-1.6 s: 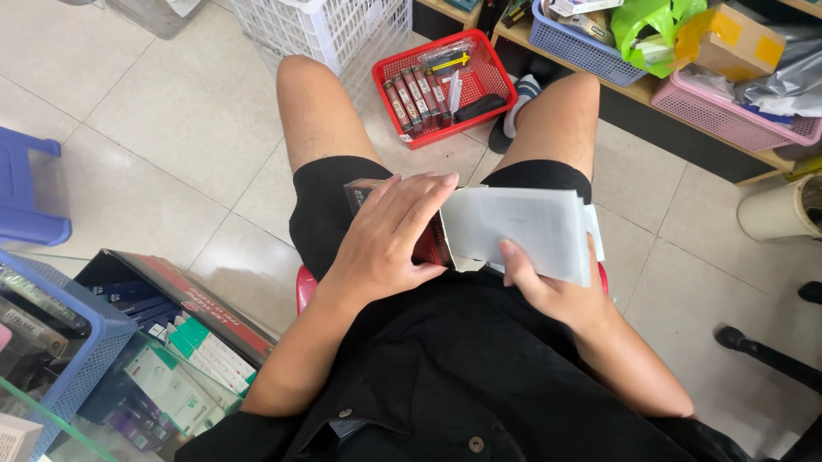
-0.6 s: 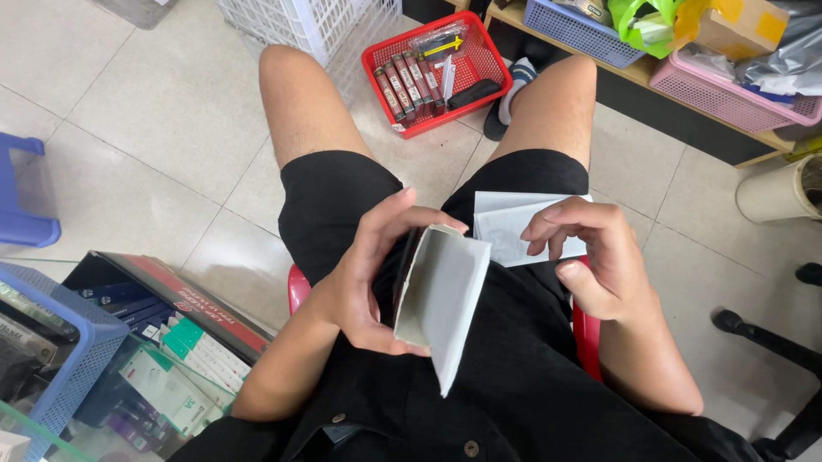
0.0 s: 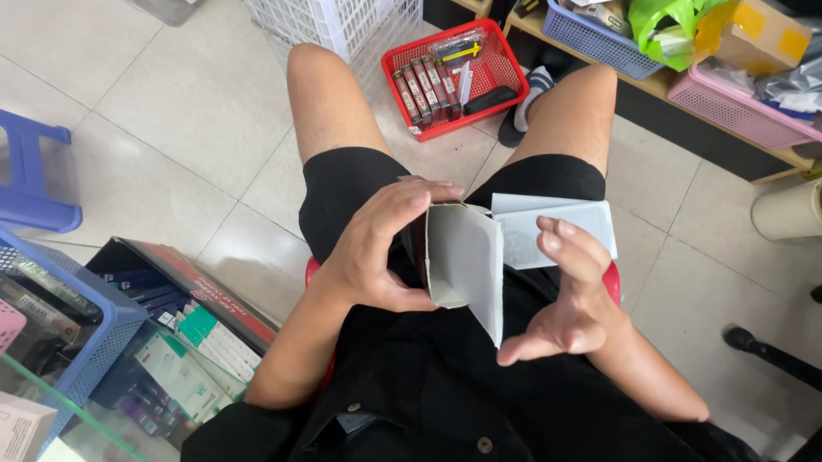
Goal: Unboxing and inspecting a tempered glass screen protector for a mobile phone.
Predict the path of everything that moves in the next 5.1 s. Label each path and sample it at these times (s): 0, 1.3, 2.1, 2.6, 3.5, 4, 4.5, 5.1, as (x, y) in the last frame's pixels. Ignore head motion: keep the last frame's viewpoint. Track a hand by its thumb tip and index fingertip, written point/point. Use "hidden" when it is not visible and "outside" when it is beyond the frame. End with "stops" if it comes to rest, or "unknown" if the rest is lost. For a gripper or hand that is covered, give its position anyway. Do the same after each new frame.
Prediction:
red and black screen protector box: (426, 252) (431, 246) (346, 269) (365, 254) stops
white protective sleeve: (546, 234) (546, 234) (566, 226) (542, 247) (495, 255) (511, 259) (495, 238) (499, 239)
black tempered glass screen protector: hidden hidden hidden hidden (519, 232) hidden hidden (519, 206)
left hand: (452, 303)/(426, 203) (465, 289)/(463, 181) (484, 271)/(486, 199) (504, 296)/(513, 216) (469, 297)/(511, 247) (479, 312)/(520, 238) (481, 283)/(507, 221) (478, 286)/(505, 230)
right hand: (491, 358)/(522, 314) (504, 283)/(501, 230) (576, 236)/(607, 177) (585, 223)/(596, 179) (530, 265)/(542, 246) (553, 267)/(564, 246) (533, 239)/(532, 226) (523, 242)/(522, 220)

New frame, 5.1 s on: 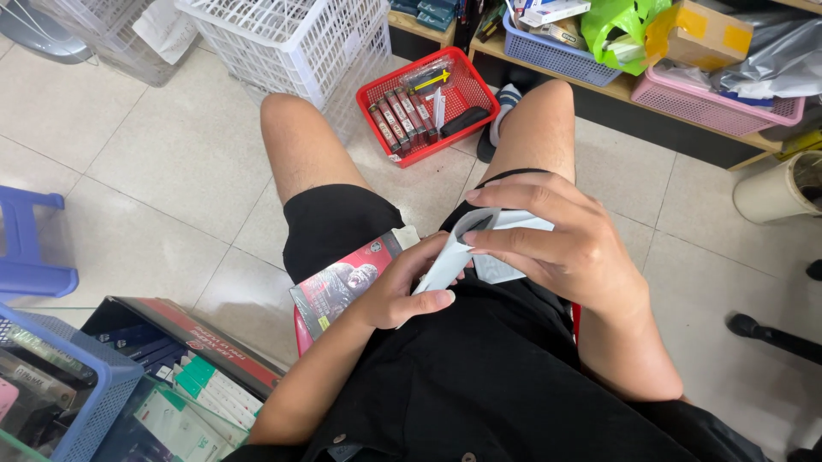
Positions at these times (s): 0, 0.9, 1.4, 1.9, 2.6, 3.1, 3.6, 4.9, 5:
white protective sleeve: (450, 261) (456, 275) (449, 279) (430, 252) (372, 225) (331, 216) (352, 217) (413, 222) (425, 231)
black tempered glass screen protector: (475, 225) (481, 249) (523, 225) (475, 275) (412, 246) (377, 238) (392, 248) (497, 241) (502, 257)
left hand: (448, 306)/(471, 247) (450, 312)/(475, 253) (445, 314)/(481, 291) (429, 270)/(462, 246) (367, 247)/(453, 254) (337, 242)/(410, 202) (356, 242)/(411, 241) (401, 240)/(412, 257) (408, 241)/(409, 245)
right hand: (478, 259)/(473, 240) (497, 250)/(492, 237) (573, 197)/(579, 190) (518, 204)/(516, 194) (469, 319)/(462, 263) (409, 376)/(373, 327) (442, 394)/(376, 309) (515, 230)/(519, 219) (519, 250)/(519, 236)

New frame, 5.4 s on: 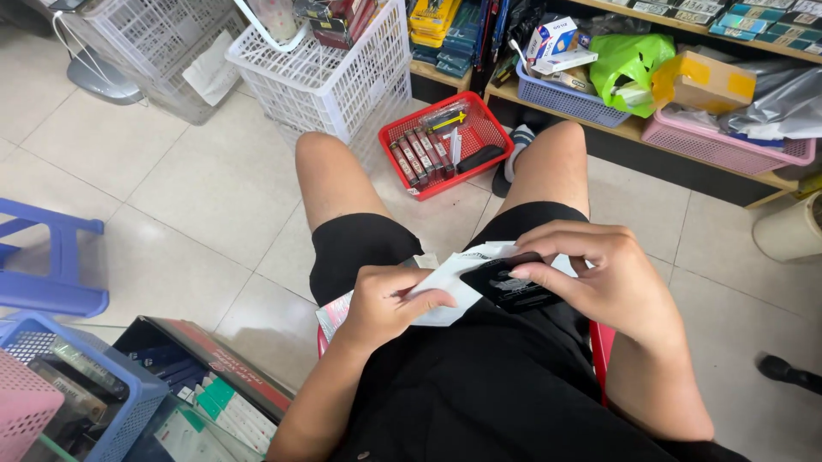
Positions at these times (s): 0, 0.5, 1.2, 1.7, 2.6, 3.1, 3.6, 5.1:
white protective sleeve: (450, 282) (460, 269) (471, 284) (463, 328) (474, 319) (456, 309) (464, 312) (455, 312)
black tempered glass screen protector: (511, 281) (523, 267) (514, 287) (618, 280) (601, 305) (562, 273) (561, 257) (505, 276)
left hand: (449, 297)/(443, 281) (447, 305)/(426, 278) (459, 338)/(464, 278) (471, 328)/(474, 318) (475, 323)/(468, 305) (458, 311)/(456, 296) (460, 298)/(453, 286) (470, 304)/(463, 287)
right hand: (521, 272)/(521, 251) (542, 266)/(546, 254) (542, 283)/(540, 265) (665, 254)/(664, 261) (711, 305)/(702, 296) (659, 281)/(680, 275) (632, 256)/(658, 244) (527, 289)/(581, 259)

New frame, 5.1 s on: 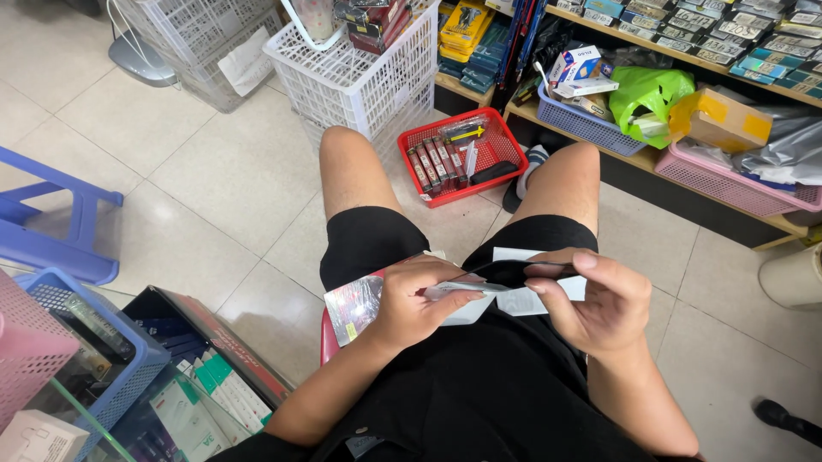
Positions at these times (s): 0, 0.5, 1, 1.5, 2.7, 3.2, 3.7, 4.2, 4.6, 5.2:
red and black screen protector box: (357, 305) (357, 305) (357, 305) (357, 305) (435, 259) (448, 273) (450, 276) (436, 279) (395, 287) (395, 287)
white protective sleeve: (462, 302) (461, 297) (449, 300) (477, 255) (540, 257) (523, 279) hidden hidden hidden hidden
black tempered glass screen protector: (514, 271) (480, 270) (444, 288) hidden hidden hidden hidden hidden hidden hidden
white protective sleeve: (529, 295) (529, 295) (529, 295) (529, 295) (529, 295) (529, 295) (529, 295) (577, 267) (573, 251) (481, 304)
left hand: (478, 296)/(472, 279) (468, 291)/(462, 277) (461, 296)/(460, 283) (454, 269)/(451, 262) (457, 280)/(440, 212) (477, 298)/(470, 228) (462, 313)/(469, 218) (458, 297)/(452, 223) (493, 327)/(500, 260) (470, 322)/(505, 298)
right hand: (534, 287)/(588, 259) (505, 288)/(523, 255) (479, 345)/(482, 296) (535, 246)/(550, 226) (595, 275)/(644, 269) (544, 280)/(566, 258) (555, 261)/(561, 231) (592, 283)/(618, 239) (582, 269)/(586, 240) (503, 277)/(508, 264)

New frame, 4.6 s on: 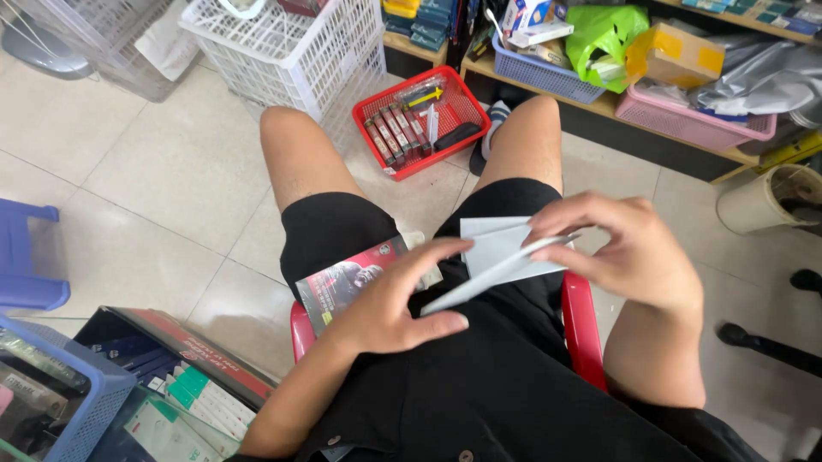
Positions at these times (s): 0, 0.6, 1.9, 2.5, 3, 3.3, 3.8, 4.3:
white protective sleeve: (495, 273) (401, 338) (428, 300) (436, 310) (418, 317) (416, 302) (440, 315) (437, 308)
black tempered glass screen protector: hidden hidden hidden (486, 253) (469, 273) (499, 241) (522, 240) (578, 230)
left hand: (460, 312)/(460, 240) (433, 313)/(471, 278) (432, 347)/(471, 277) (431, 330)/(469, 281) (431, 349)/(487, 296) (438, 335)/(489, 292) (457, 338)/(500, 296) (448, 351)/(490, 305)
right hand: (546, 239)/(548, 208) (463, 261)/(466, 247) (479, 298)/(490, 278) (497, 258)/(504, 242) (474, 287)/(476, 270) (506, 242)/(511, 227) (526, 238)/(531, 226) (634, 203)/(639, 206)

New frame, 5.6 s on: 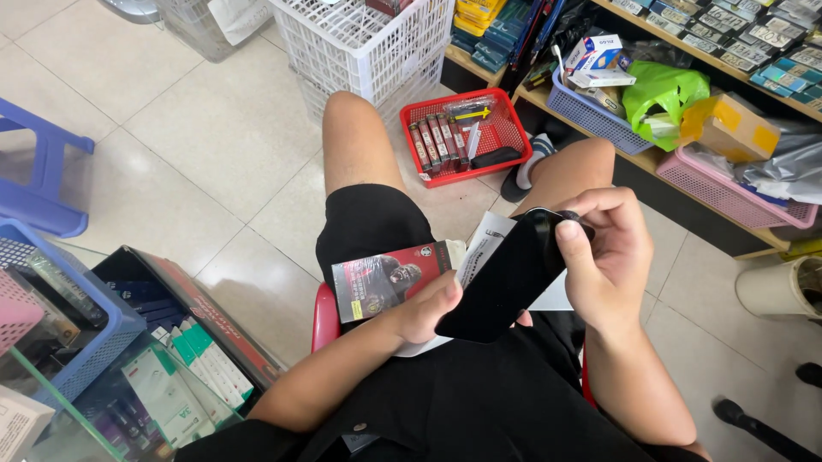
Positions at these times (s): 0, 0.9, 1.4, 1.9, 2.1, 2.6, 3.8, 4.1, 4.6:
white protective sleeve: (478, 257) (433, 269) (441, 298) (415, 219) (392, 190) (428, 228) (507, 307) stops
black tempered glass screen protector: (511, 275) (467, 242) (528, 242) (558, 298) (511, 311) (468, 273) (659, 293) (647, 272) (624, 277)
left hand: (454, 282)/(520, 297) (418, 245)/(473, 248) (422, 247)/(503, 277) (408, 222)/(402, 174) (389, 222)/(352, 185) (426, 249)/(418, 228) (491, 311)/(500, 306) (497, 310)/(496, 290) (500, 303)/(493, 286)
right hand: (563, 225)/(576, 216) (489, 330)/(448, 248) (599, 207)/(588, 213) (619, 254)/(594, 260) (545, 283)/(528, 280) (474, 280)/(473, 264) (767, 300)/(742, 279) (754, 281)/(716, 275) (733, 287)/(713, 268)

